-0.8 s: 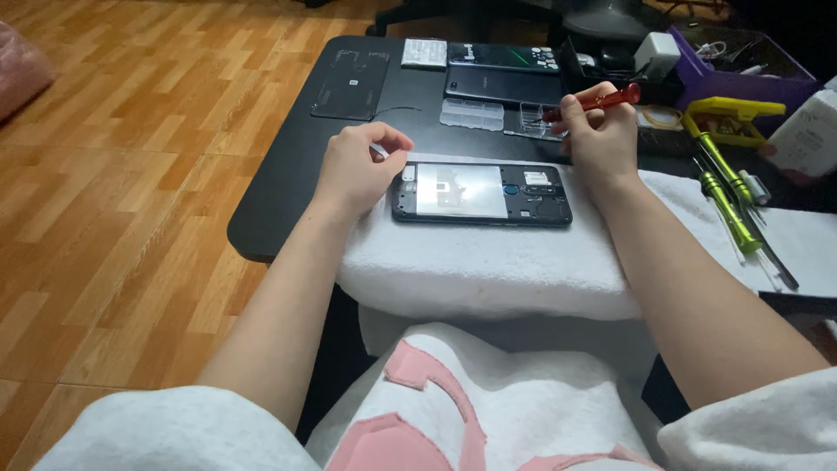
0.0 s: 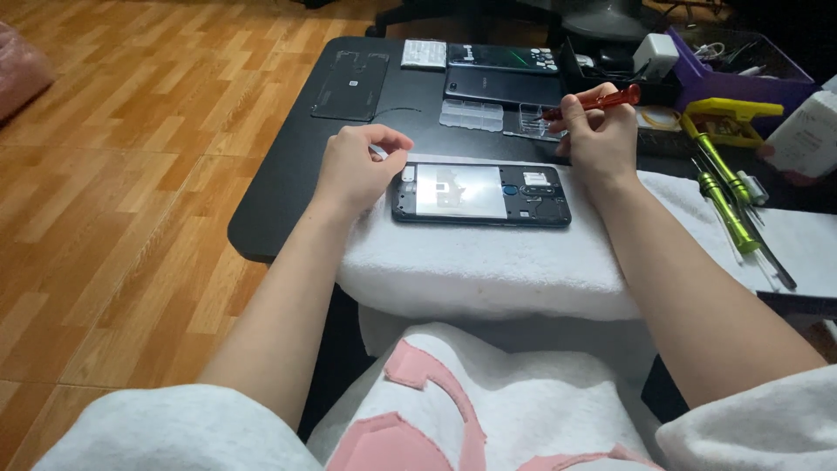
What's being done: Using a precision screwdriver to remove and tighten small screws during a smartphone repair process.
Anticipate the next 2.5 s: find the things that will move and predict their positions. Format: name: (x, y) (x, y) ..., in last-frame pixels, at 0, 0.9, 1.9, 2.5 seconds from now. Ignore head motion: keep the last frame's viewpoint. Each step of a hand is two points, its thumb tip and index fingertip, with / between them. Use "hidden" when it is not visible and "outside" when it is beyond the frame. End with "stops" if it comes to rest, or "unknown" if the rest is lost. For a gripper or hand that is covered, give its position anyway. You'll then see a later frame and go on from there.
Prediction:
red precision screwdriver: (591, 106) (613, 99) (494, 106) (491, 109)
left hand: (399, 154)/(413, 150) (400, 155)/(407, 140) (430, 159)/(424, 137) (427, 156)/(423, 152)
right hand: (564, 95)/(569, 106) (602, 83)/(591, 101) (481, 92)/(461, 126) (477, 94)/(467, 127)

